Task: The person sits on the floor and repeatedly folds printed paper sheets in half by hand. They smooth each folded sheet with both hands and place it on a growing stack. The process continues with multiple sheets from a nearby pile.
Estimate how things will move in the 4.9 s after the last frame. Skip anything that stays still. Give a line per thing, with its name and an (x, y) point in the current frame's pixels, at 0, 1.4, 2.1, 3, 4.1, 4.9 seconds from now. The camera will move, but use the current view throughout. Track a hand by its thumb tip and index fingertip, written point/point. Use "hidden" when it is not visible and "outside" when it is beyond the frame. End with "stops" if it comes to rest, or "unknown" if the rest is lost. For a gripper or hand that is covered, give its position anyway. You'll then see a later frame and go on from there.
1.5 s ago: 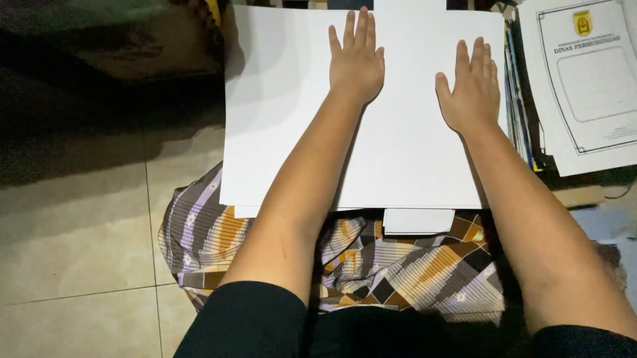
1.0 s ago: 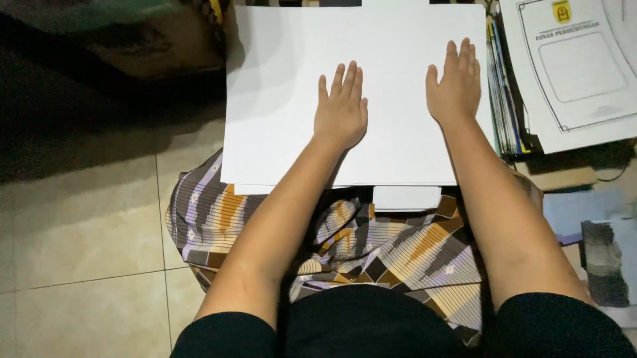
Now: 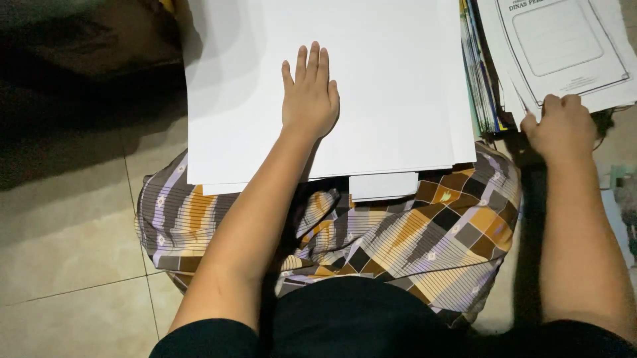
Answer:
white printed paper folder with yellow logo: (555, 36) (397, 87) (393, 89) (378, 76) (332, 86) (332, 86)
left hand: (331, 83)/(319, 51) (331, 105)/(334, 77) (331, 147)/(327, 90) (321, 125)/(328, 92) (313, 98)/(313, 74) (307, 103)/(298, 74)
right hand: (532, 116)/(551, 110) (426, 146)/(465, 126) (433, 143)/(465, 118) (410, 110)/(400, 86) (325, 89)/(320, 61) (326, 95)/(318, 65)

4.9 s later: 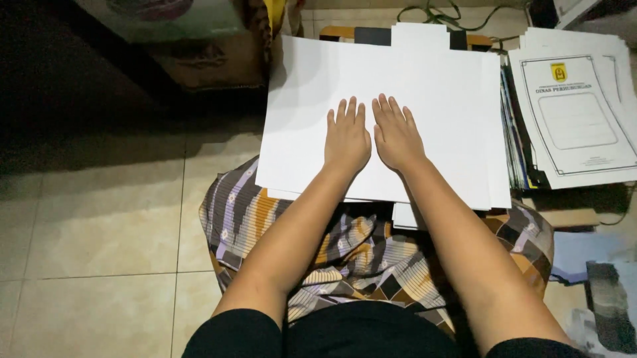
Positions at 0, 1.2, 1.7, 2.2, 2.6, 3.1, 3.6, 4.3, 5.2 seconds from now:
left hand: (362, 131)/(359, 106) (357, 124)/(359, 102) (355, 127)/(354, 103) (384, 174)/(385, 150) (384, 96)/(381, 70) (383, 138)/(385, 108) (387, 146)/(387, 122) (380, 126)/(378, 104) (368, 123)/(357, 96)
right hand: (379, 127)/(377, 101) (365, 103)/(378, 79) (375, 85)/(389, 62) (443, 106)/(463, 87) (432, 104)/(455, 81) (431, 107)/(454, 84) (435, 103)/(461, 86) (428, 104)/(456, 89) (437, 66)/(465, 53)

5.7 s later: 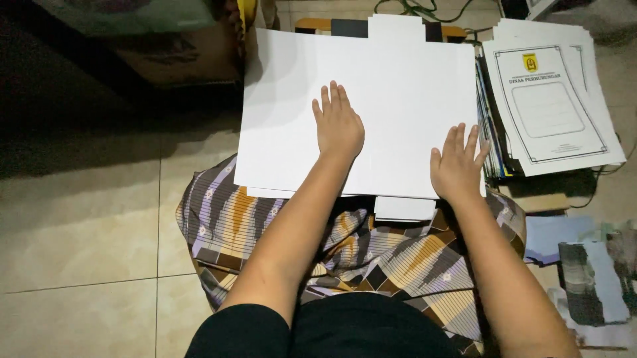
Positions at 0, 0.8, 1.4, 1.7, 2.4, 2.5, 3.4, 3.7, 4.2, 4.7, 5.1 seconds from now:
left hand: (348, 112)/(339, 89) (340, 104)/(342, 94) (338, 114)/(340, 96) (380, 123)/(374, 96) (375, 128)/(366, 101) (373, 151)/(364, 125) (374, 72)/(363, 46) (377, 131)/(369, 103) (378, 60)/(368, 34) (360, 99)/(352, 74) (346, 90)/(343, 72)
right hand: (435, 150)/(456, 130) (343, 102)/(355, 70) (439, 79)/(457, 61) (442, 82)/(464, 66) (434, 84)/(456, 67) (433, 83)/(456, 67) (434, 81)/(457, 62) (431, 78)/(455, 59) (431, 78)/(457, 59) (428, 86)/(450, 64) (355, 102)/(356, 77)

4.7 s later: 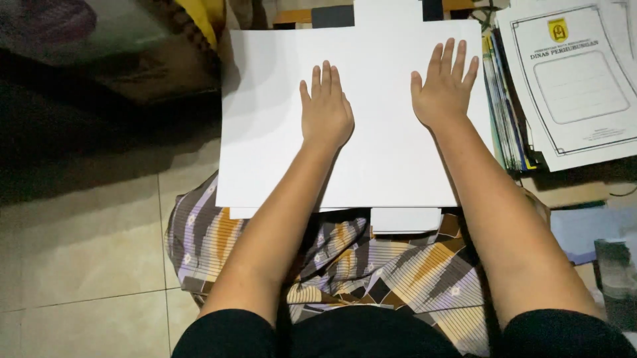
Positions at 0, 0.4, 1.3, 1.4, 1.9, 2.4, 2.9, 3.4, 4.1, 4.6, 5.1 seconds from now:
white printed paper folder with yellow logo: (579, 80) (579, 80) (579, 80) (579, 80) (579, 80) (579, 80) (579, 80) (579, 80) (564, 72) (421, 117) (419, 113)
left hand: (341, 97)/(330, 69) (323, 89)/(319, 69) (346, 125)/(342, 101) (346, 154)/(344, 128) (356, 64)/(342, 39) (354, 132)/(344, 103) (353, 78)/(344, 48) (353, 131)/(352, 104) (341, 132)/(335, 106) (349, 136)/(346, 116) (372, 172)/(360, 123)
right hand: (417, 74)/(442, 46) (335, 100)/(336, 72) (418, 97)/(432, 75) (415, 99)/(431, 77) (411, 102)/(429, 74) (410, 101)/(425, 73) (412, 102)/(427, 73) (414, 99)/(425, 77) (608, 129)/(605, 116) (372, 186)/(369, 167) (467, 169)/(488, 158)

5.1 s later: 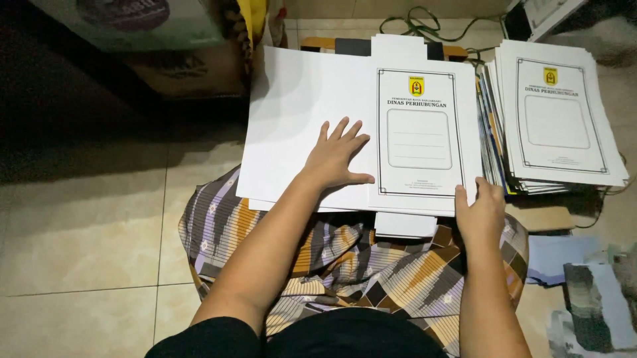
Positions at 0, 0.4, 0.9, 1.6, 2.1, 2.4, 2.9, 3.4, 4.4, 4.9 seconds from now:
white printed paper folder with yellow logo: (420, 134) (418, 139) (418, 135) (404, 107) (364, 135) (359, 126) stops
left hand: (376, 181)/(368, 137) (373, 189)/(368, 137) (363, 191)/(363, 138) (351, 138)/(358, 124) (361, 141)/(366, 124) (343, 142)/(347, 121) (341, 144)/(344, 123) (342, 140)/(338, 115) (359, 181)/(360, 156) (364, 78)/(358, 54)
right hand: (459, 189)/(477, 181) (458, 187)/(476, 175) (479, 181)/(482, 170) (401, 154)/(399, 142) (357, 177)/(372, 146) (360, 154)/(358, 129) (353, 118)/(357, 97) (350, 95)/(357, 70) (401, 114)/(412, 93) (397, 113)/(409, 90)

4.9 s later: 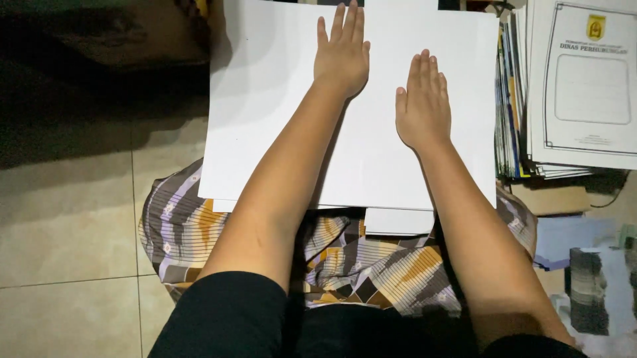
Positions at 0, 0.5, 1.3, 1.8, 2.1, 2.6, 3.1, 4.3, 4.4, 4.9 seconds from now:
left hand: (364, 43)/(357, 9) (341, 122)/(348, 93) (325, 109)/(333, 84) (331, 118)/(327, 85) (336, 105)/(325, 82) (339, 108)/(323, 85) (370, 86)/(367, 59) (329, 81)/(337, 55) (331, 82)/(337, 58) (343, 89)/(336, 60)
right hand: (404, 90)/(420, 59) (373, 118)/(395, 84) (336, 56)/(349, 29) (344, 125)/(351, 88) (340, 73)/(346, 40) (434, 90)/(462, 73) (431, 97)/(463, 80) (343, 113)/(344, 80) (338, 81)/(346, 52) (439, 64)/(463, 37)

